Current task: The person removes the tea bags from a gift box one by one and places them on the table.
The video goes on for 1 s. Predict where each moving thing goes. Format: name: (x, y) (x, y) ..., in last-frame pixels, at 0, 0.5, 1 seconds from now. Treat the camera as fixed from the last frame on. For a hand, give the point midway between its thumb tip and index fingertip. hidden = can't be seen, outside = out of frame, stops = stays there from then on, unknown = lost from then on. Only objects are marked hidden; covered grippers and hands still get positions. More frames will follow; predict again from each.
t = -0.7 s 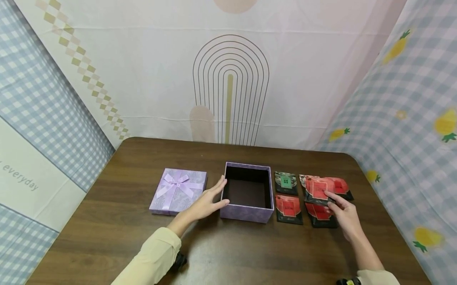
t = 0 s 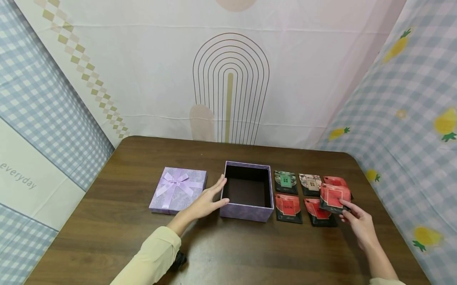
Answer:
red tea bag packet: (335, 198) (344, 204) (350, 209)
right hand: (341, 203) (352, 209) (358, 212)

